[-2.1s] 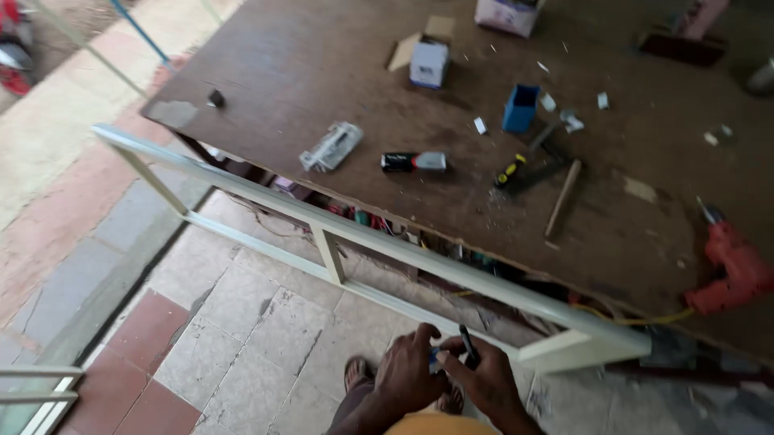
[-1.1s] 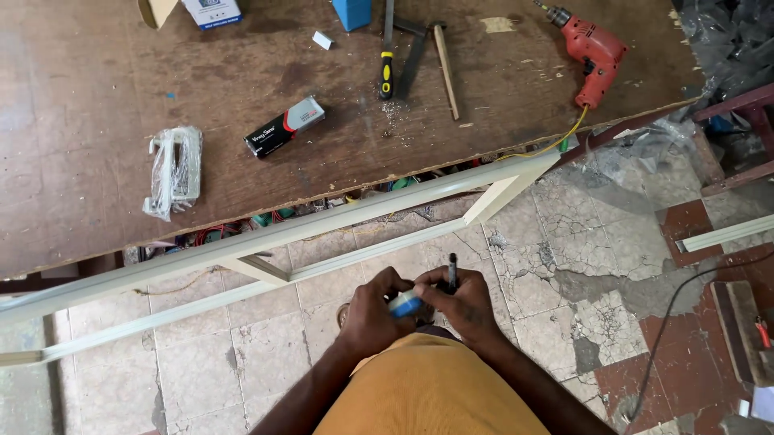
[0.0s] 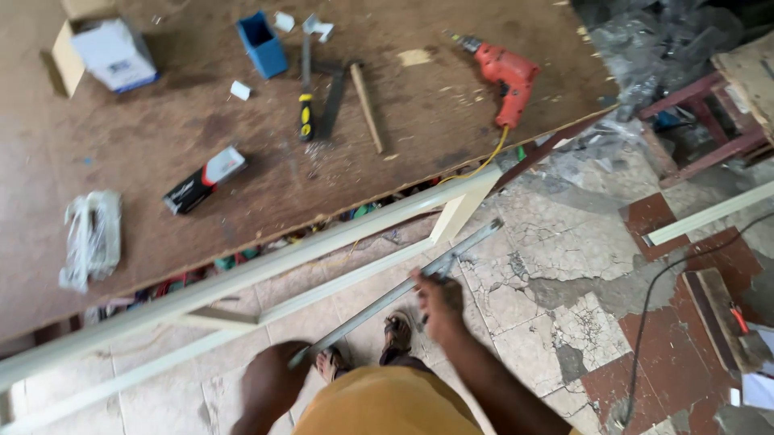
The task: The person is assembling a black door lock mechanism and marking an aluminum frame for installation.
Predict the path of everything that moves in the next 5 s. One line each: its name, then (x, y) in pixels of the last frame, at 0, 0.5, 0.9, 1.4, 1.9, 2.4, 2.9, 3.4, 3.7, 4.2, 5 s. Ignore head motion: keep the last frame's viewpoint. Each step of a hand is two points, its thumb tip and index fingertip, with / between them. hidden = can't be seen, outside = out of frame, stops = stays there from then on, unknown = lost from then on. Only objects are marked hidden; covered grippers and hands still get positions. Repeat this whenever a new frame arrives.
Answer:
blue and white tape measure: (294, 359) (287, 338) (283, 324) (284, 314) (222, 317) (154, 318) (153, 329) (182, 318) (190, 320) (175, 331) (171, 339)
black pen: (438, 275) (428, 266) (418, 246) (414, 242) (440, 280) (426, 378) (290, 403) (293, 330) (301, 331) (307, 319) (281, 309)
right hand: (417, 272)/(420, 284) (420, 258)/(413, 265) (405, 237)/(397, 247) (403, 227)/(395, 239) (425, 271)/(417, 274) (414, 367)/(409, 367) (281, 400)/(280, 409) (294, 331)/(285, 329) (300, 338)/(292, 333) (303, 332)/(294, 334) (269, 307)/(267, 300)

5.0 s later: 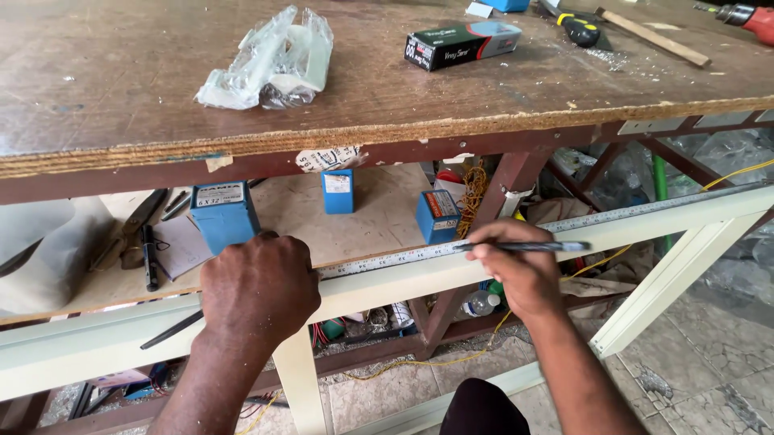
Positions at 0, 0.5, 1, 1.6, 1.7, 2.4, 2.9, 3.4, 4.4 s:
blue and white tape measure: (308, 275) (307, 273) (311, 275) (312, 275) (311, 275) (314, 272) (318, 253) (309, 283) (46, 61)
black pen: (522, 247) (499, 234) (497, 235) (508, 230) (506, 230) (512, 229) (605, 294) (590, 286) hidden
white handles wrapped in plastic: (269, 63) (269, 63) (269, 63) (269, 63) (269, 63) (269, 63) (269, 63) (269, 63) (276, 49)
left hand: (303, 273)/(287, 276) (300, 271)/(281, 278) (302, 274)/(282, 281) (302, 275)/(282, 282) (300, 275)/(284, 281) (297, 280)/(291, 274) (314, 250)/(313, 253) (303, 291)/(305, 281) (292, 56)/outside
right hand: (499, 240)/(489, 235) (460, 246)/(456, 246) (458, 249)/(454, 247) (468, 246)/(463, 245) (469, 243)/(464, 242) (471, 233)/(470, 228) (548, 258)/(549, 256) (585, 291)/(579, 280) (355, 65)/(324, 33)

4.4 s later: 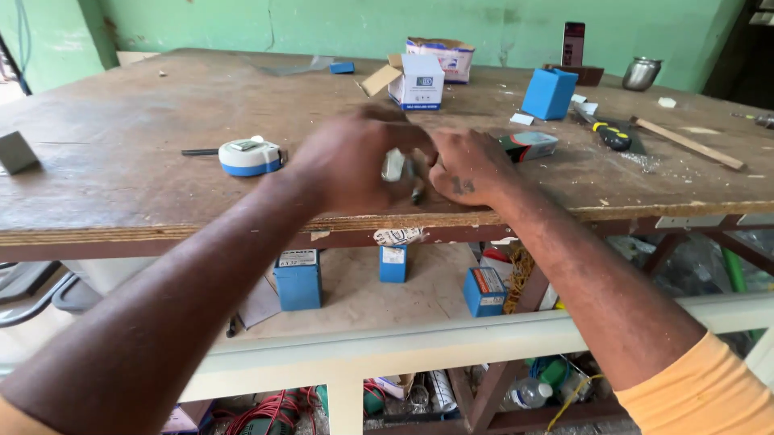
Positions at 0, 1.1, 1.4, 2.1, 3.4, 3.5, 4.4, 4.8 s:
black pen: hidden (419, 151) (424, 151) (421, 164) (449, 170) stops
black, red and grey carton: (527, 146) (527, 146) (527, 146) (527, 146) (452, 116) (450, 127) (452, 142) (456, 179)
white handles wrapped in plastic: (392, 166) (314, 172) stops
left hand: (406, 173)/(412, 137) (378, 157)/(397, 136) (379, 167)/(401, 143) (409, 168)/(415, 141) (410, 167)/(408, 102) (404, 169)/(409, 109) (401, 174)/(407, 126) (419, 125)/(432, 101)
right hand: (439, 174)/(418, 151) (463, 157)/(453, 142) (459, 158)/(450, 144) (439, 169)/(436, 155) (492, 134)/(523, 65) (488, 138)/(500, 92) (466, 154)/(507, 181) (447, 172)/(454, 130)

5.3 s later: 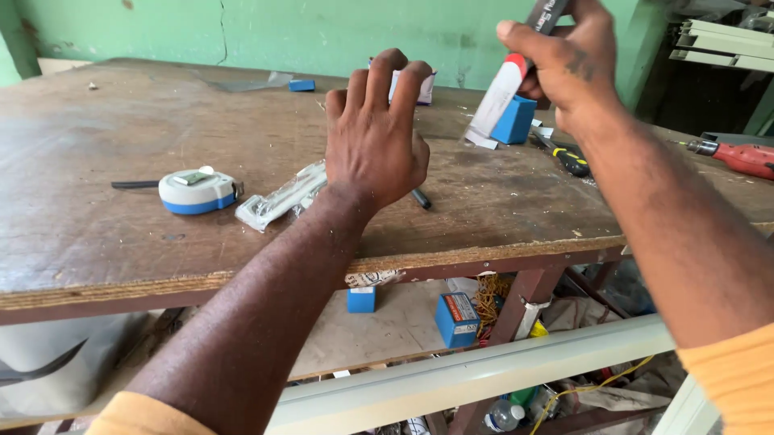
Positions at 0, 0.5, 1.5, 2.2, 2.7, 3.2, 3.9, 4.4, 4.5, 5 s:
black, red and grey carton: (514, 70) (480, 77) (586, 148) stops
black door lock body: hidden hidden (449, 149) (428, 89) (416, 84) (412, 101) (409, 100) (406, 109) (402, 113) (407, 106)
clear plastic sleeve: hidden hidden (449, 149) (431, 84) (418, 83) (412, 100) (410, 96) (407, 106) (403, 109) (406, 114)
left hand: (401, 137)/(420, 63) (410, 135)/(413, 85) (410, 158)/(411, 122) (420, 135)/(400, 103) (423, 109)/(403, 113) (426, 133)/(400, 124) (418, 135)/(393, 133) (416, 148)/(392, 140) (415, 151)/(390, 143) (408, 109)/(394, 133)
right hand: (494, 50)/(520, 27) (473, 19)/(494, 20) (473, 155)/(436, 127) (444, 94)/(451, 33) (434, 89)/(439, 74) (422, 98)/(425, 89) (424, 106)/(424, 104) (407, 130)/(408, 116) (408, 132)/(409, 121) (434, 97)/(435, 99)

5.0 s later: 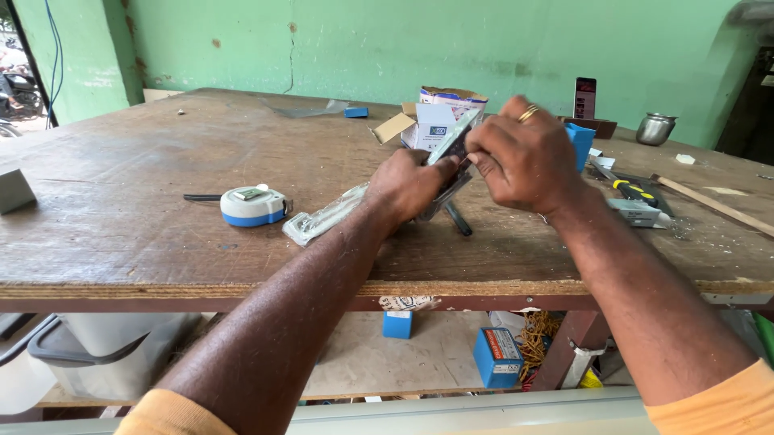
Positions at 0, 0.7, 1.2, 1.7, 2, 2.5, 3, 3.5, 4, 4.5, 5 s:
black door lock body: (451, 155) (473, 150) (453, 156) (504, 162) (502, 166) (499, 194) (483, 194) (483, 194) (494, 194) (436, 125) (445, 130)
clear plastic sleeve: (451, 160) (473, 154) (453, 159) (500, 166) (504, 161) (510, 122) (507, 75) (373, 138) stops
silver keys on a ring: hidden hidden hidden hidden hidden hidden (508, 251) (508, 251) (458, 245) (533, 186) (507, 145)
left hand: (452, 158)/(438, 176) (452, 176)/(443, 176) (410, 146)/(404, 121) (437, 186)/(427, 151) (437, 217)/(443, 186) (465, 234)/(450, 156) (461, 239)/(461, 177) (448, 237)/(467, 210) (473, 200)/(473, 189) (461, 148)/(441, 123) (459, 129)/(449, 118)
right hand: (478, 147)/(478, 149) (483, 151)/(482, 112) (479, 166)/(476, 139) (528, 117)/(540, 100) (526, 79)/(529, 75) (544, 8)/(538, 11) (529, 24)/(524, 10) (492, 213)/(492, 199) (480, 252)/(487, 246) (518, 192)/(518, 193) (501, 140)/(498, 124)

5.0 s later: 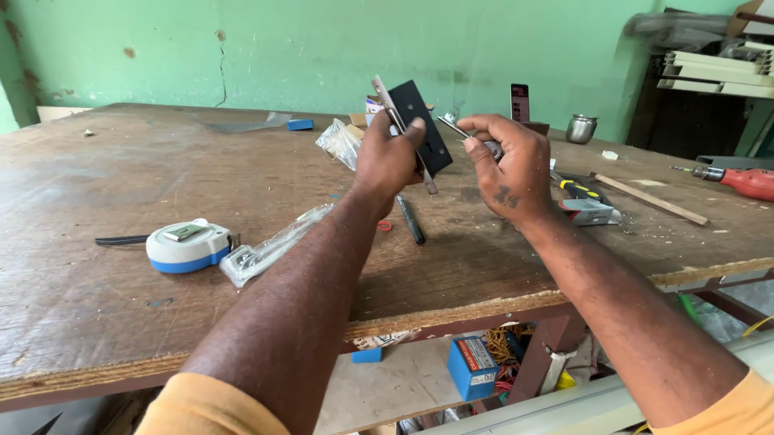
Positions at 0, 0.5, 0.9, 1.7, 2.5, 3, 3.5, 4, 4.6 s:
black door lock body: (415, 128) (419, 129) (419, 150) (422, 155) (410, 120) (408, 127) (406, 133) (404, 138) (415, 122)
silver keys on a ring: (476, 141) (470, 174) (468, 185) (434, 176) (451, 170) (453, 173) (455, 177) (457, 180) (446, 194)
left hand: (425, 127)/(413, 118) (423, 117)/(414, 124) (427, 123)/(416, 152) (437, 136)/(419, 154) (428, 114)/(397, 96) unknown
right hand: (469, 137)/(465, 121) (460, 151)/(458, 144) (465, 163)/(452, 165) (440, 187)/(439, 183) (456, 139)/(453, 169) (328, 222)/(330, 216) (249, 295)/(257, 286) (448, 155)/(453, 147) (433, 165)/(434, 178)

